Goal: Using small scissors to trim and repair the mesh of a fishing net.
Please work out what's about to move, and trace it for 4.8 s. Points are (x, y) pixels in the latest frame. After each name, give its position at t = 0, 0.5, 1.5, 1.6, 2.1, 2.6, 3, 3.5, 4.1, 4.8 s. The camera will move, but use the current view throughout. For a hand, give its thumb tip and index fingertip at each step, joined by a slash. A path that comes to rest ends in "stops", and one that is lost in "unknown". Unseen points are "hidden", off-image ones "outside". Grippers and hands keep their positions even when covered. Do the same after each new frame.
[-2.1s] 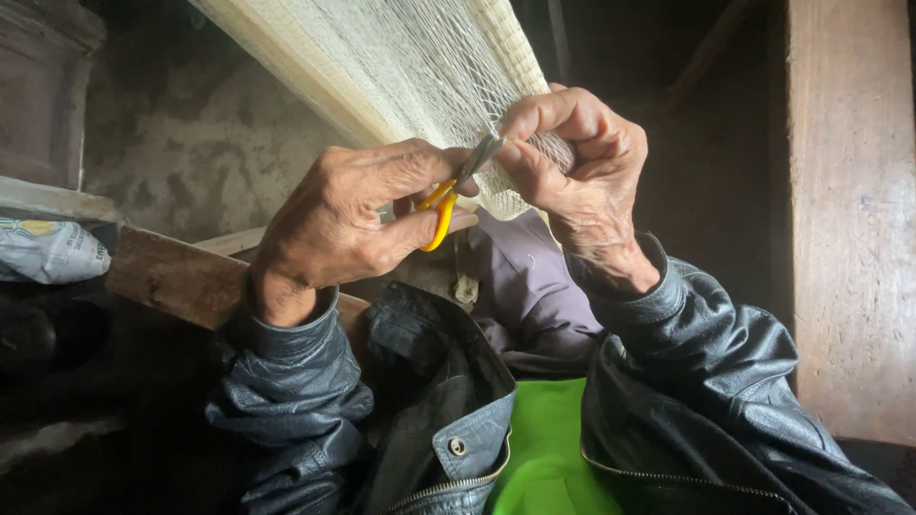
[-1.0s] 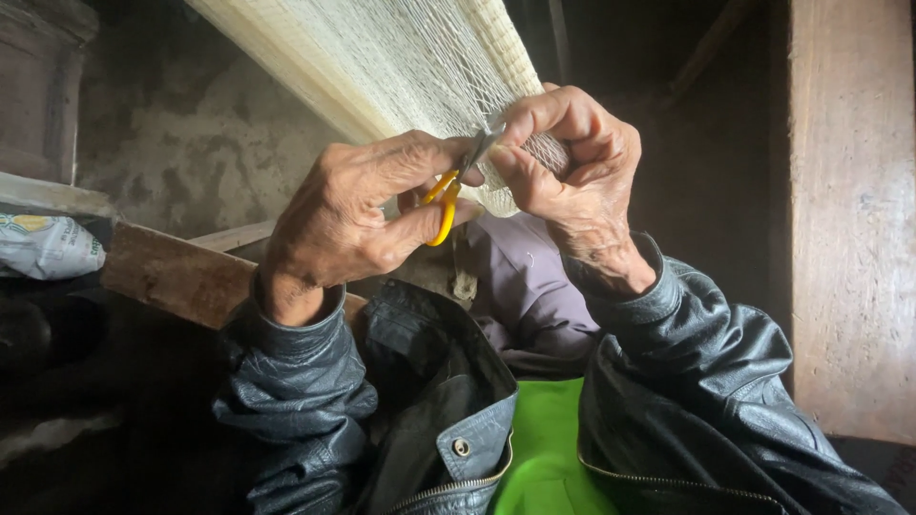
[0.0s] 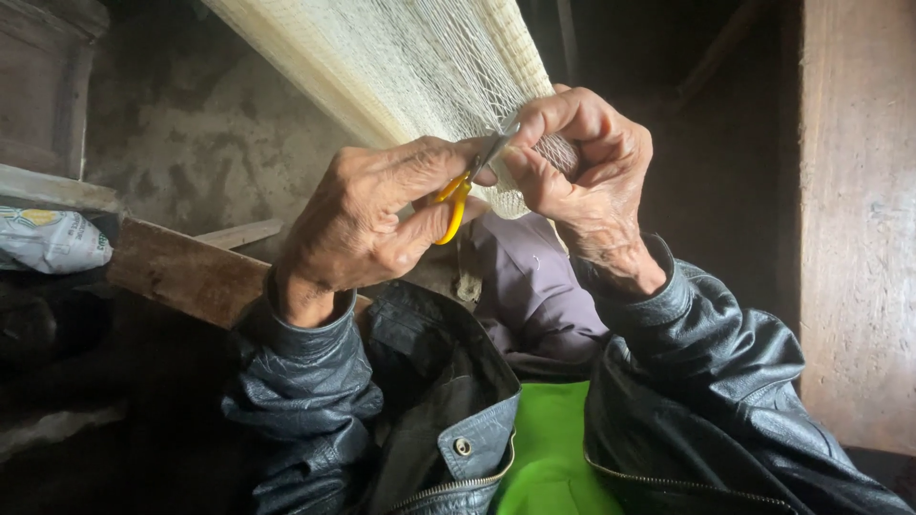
small yellow-handled scissors: (465, 182) (469, 188) (426, 201) (395, 173) (407, 167) (390, 184) (397, 183) (396, 175) (395, 172) (392, 166)
cream mesh fishing net: (426, 74) (425, 79) (442, 71) (427, 70) (396, 58) (395, 71) (404, 71) (406, 69) (410, 69) (414, 78)
left hand: (478, 203)/(499, 146) (484, 208)/(496, 147) (426, 226)/(450, 180) (417, 233)/(413, 165) (455, 182)/(423, 160) (445, 192)/(404, 177) (448, 189)/(412, 175) (448, 180)/(410, 167) stops
right hand: (501, 151)/(516, 148) (504, 155)/(522, 156) (533, 143)/(549, 144) (523, 157)/(539, 154) (509, 164)/(513, 176) (521, 157)/(508, 128) (483, 159)/(503, 127) (496, 154)/(504, 149) (508, 164)/(572, 134) (501, 188)/(519, 186)

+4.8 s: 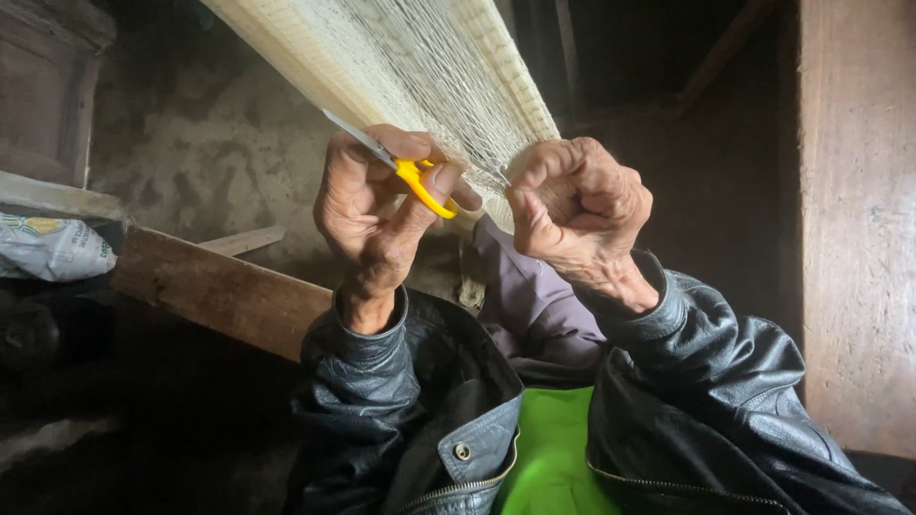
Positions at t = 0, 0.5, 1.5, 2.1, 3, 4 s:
small yellow-handled scissors: (401, 169) (452, 236) (403, 149) (392, 184) (354, 239) (376, 196)
cream mesh fishing net: (422, 83) (426, 83) (422, 57) (426, 74) (427, 91) (431, 106)
left hand: (455, 181)/(420, 165) (476, 246)/(470, 203) (450, 144)/(409, 131) (435, 176)/(395, 170) (392, 216)/(358, 215) (419, 178)/(382, 176)
right hand: (508, 191)/(525, 189) (524, 188)/(541, 186) (568, 156)/(553, 159) (572, 164)/(558, 171) (577, 162)/(563, 163) (560, 180)/(553, 180)

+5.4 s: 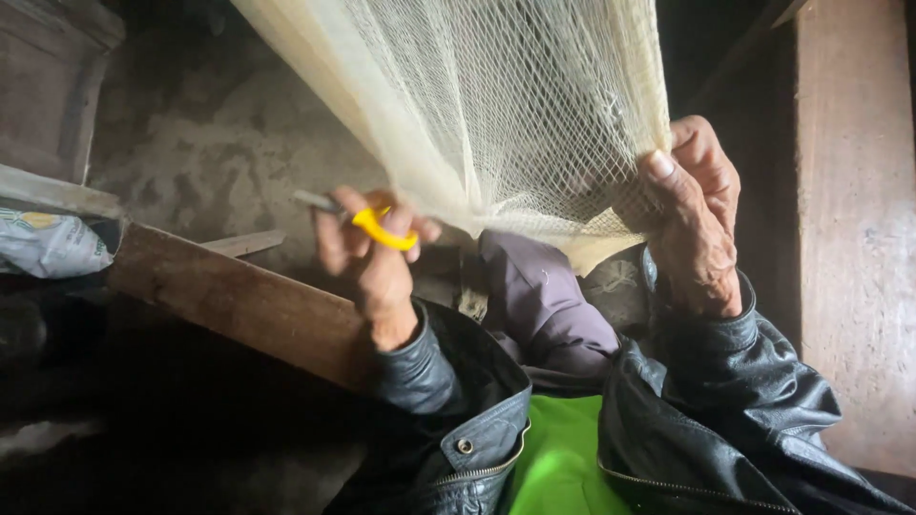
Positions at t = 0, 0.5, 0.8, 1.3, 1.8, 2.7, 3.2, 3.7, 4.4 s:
small yellow-handled scissors: (361, 219) (287, 305) (271, 307) (274, 303) (297, 289) (315, 284) stops
cream mesh fishing net: (479, 107) (397, 124) (394, 121) (393, 114) (402, 113) (400, 122) (389, 118) stops
left hand: (397, 207)/(362, 204) (313, 303)/(275, 292) (296, 304)/(262, 299) (311, 299)/(281, 294) (327, 294)/(301, 287) (328, 319)/(317, 271) (331, 317)/(322, 271) (331, 316)/(338, 285) (336, 313)/(318, 270)
right hand: (657, 163)/(648, 155) (672, 153)/(663, 138) (685, 143)/(674, 141) (685, 144)/(676, 131) (674, 145)/(663, 131) (663, 139)/(655, 153) (619, 157)/(636, 133) (591, 156)/(585, 146) (594, 155)/(622, 133)

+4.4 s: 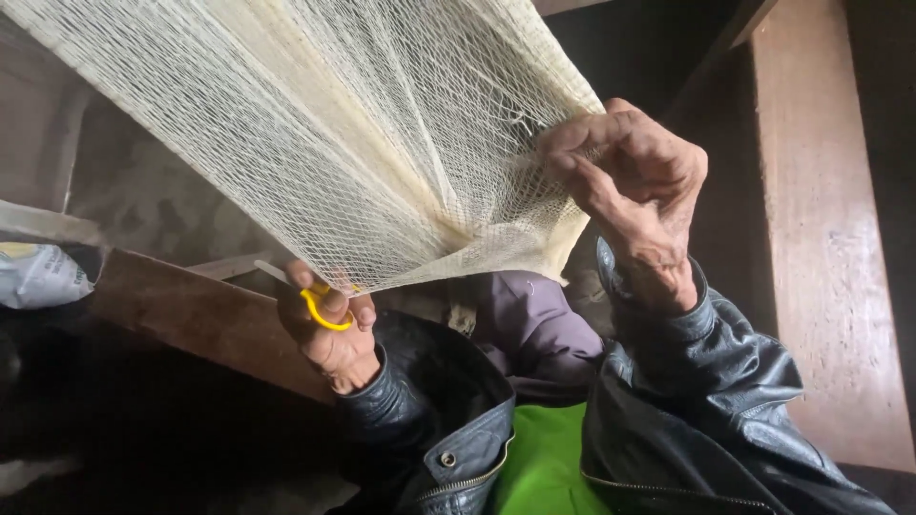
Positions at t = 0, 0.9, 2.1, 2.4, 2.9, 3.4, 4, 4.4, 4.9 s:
small yellow-handled scissors: (308, 293) (309, 292) (307, 294) (310, 293) (314, 291) (305, 282) (284, 261) (369, 218) (368, 221)
cream mesh fishing net: (372, 129) (389, 114) (391, 135) (395, 139) (406, 136) (404, 129) (424, 122) (434, 113) (430, 123)
left hand: (327, 327)/(308, 285) (322, 328)/(331, 298) (340, 298)/(309, 284) (332, 317)/(322, 289) (344, 306)/(342, 295) (345, 284)/(320, 285) (319, 253)/(287, 252) (383, 222)/(371, 210) (420, 228)/(377, 212)
right hand: (570, 164)/(593, 141) (560, 137)/(592, 126) (565, 138)/(629, 131) (557, 152)/(600, 137) (530, 155)/(682, 138) (558, 136)/(630, 111) (578, 136)/(579, 144) (531, 169)/(542, 180) (517, 174)/(548, 150)

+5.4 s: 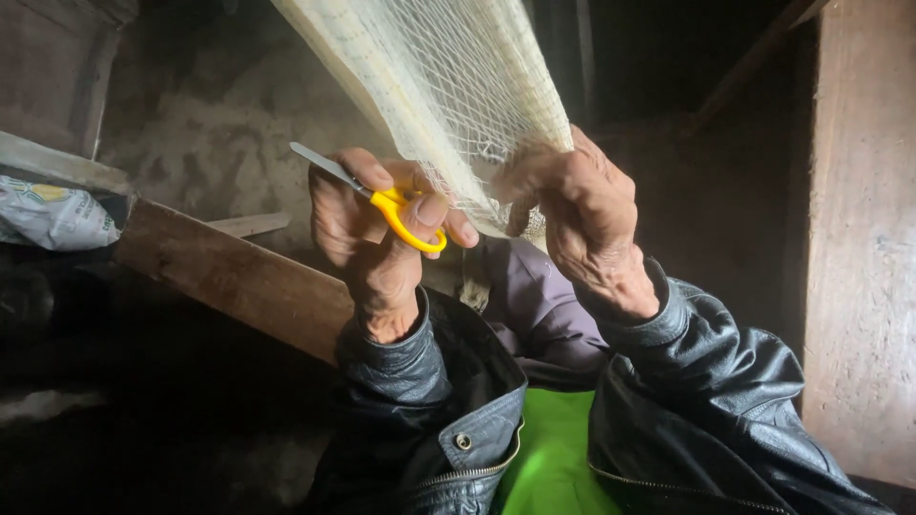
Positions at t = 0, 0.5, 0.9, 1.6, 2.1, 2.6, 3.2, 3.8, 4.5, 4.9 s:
small yellow-handled scissors: (378, 199) (382, 210) (378, 220) (373, 213) (369, 213) (359, 216) (395, 203) (471, 256) (480, 232) (500, 242)
cream mesh fishing net: (451, 93) (436, 103) (416, 124) (408, 125) (403, 122) (414, 114) (434, 102) (466, 82) (485, 73) (492, 76)
left hand: (417, 221)/(382, 192) (431, 235)/(387, 202) (415, 253)/(389, 208) (410, 244)/(379, 204) (396, 253)/(377, 206) (412, 230)/(369, 205) (432, 238)/(406, 191) (492, 273)/(503, 229) (499, 263)/(511, 204) (528, 268)/(533, 213)
right hand: (533, 168)/(515, 180) (524, 178)/(487, 163) (489, 195)/(458, 190) (474, 157)/(457, 194) (439, 171)/(438, 182) (466, 176)/(475, 183) (494, 174)/(502, 178) (546, 169)/(555, 169) (587, 162)/(587, 163) (577, 163)/(583, 162)

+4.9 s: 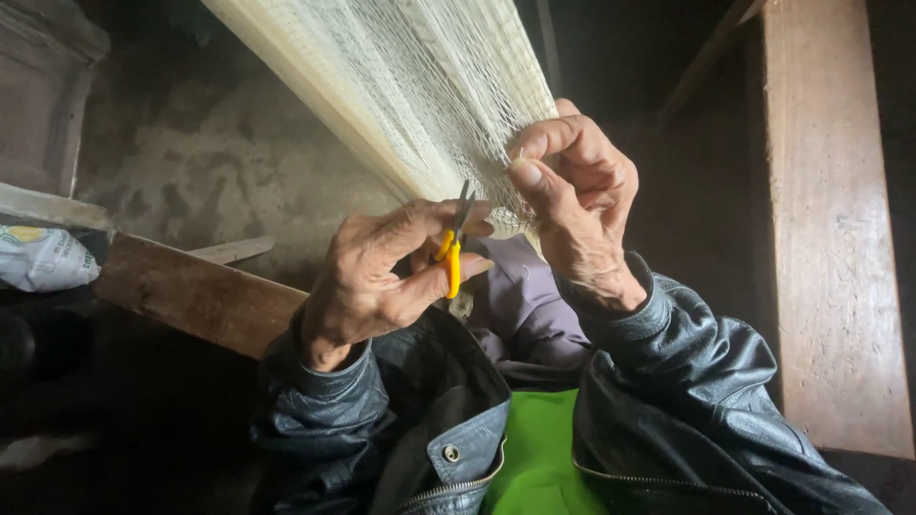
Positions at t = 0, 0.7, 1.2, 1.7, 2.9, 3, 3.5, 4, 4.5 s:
small yellow-handled scissors: (454, 246) (455, 246) (480, 239) (482, 232) (481, 223) (480, 223) (487, 231) (482, 282) (449, 262)
cream mesh fishing net: (426, 89) (434, 96) (437, 91) (434, 91) (427, 81) (429, 81) (432, 86) (437, 91) (461, 94)
left hand: (485, 270)/(481, 216) (471, 287)/(477, 224) (474, 242)/(507, 200) (473, 234)/(510, 197) (473, 223)/(512, 188) (472, 221)/(508, 194) (475, 224)/(511, 181) (496, 280)/(511, 236) (475, 290)/(473, 229)
right hand: (516, 165)/(522, 164) (520, 179)/(532, 187) (522, 188)/(527, 186) (524, 187)/(532, 187) (520, 185)/(527, 182) (518, 186)/(525, 182) (515, 194)/(518, 206) (545, 186)/(549, 190) (509, 168)/(643, 164)

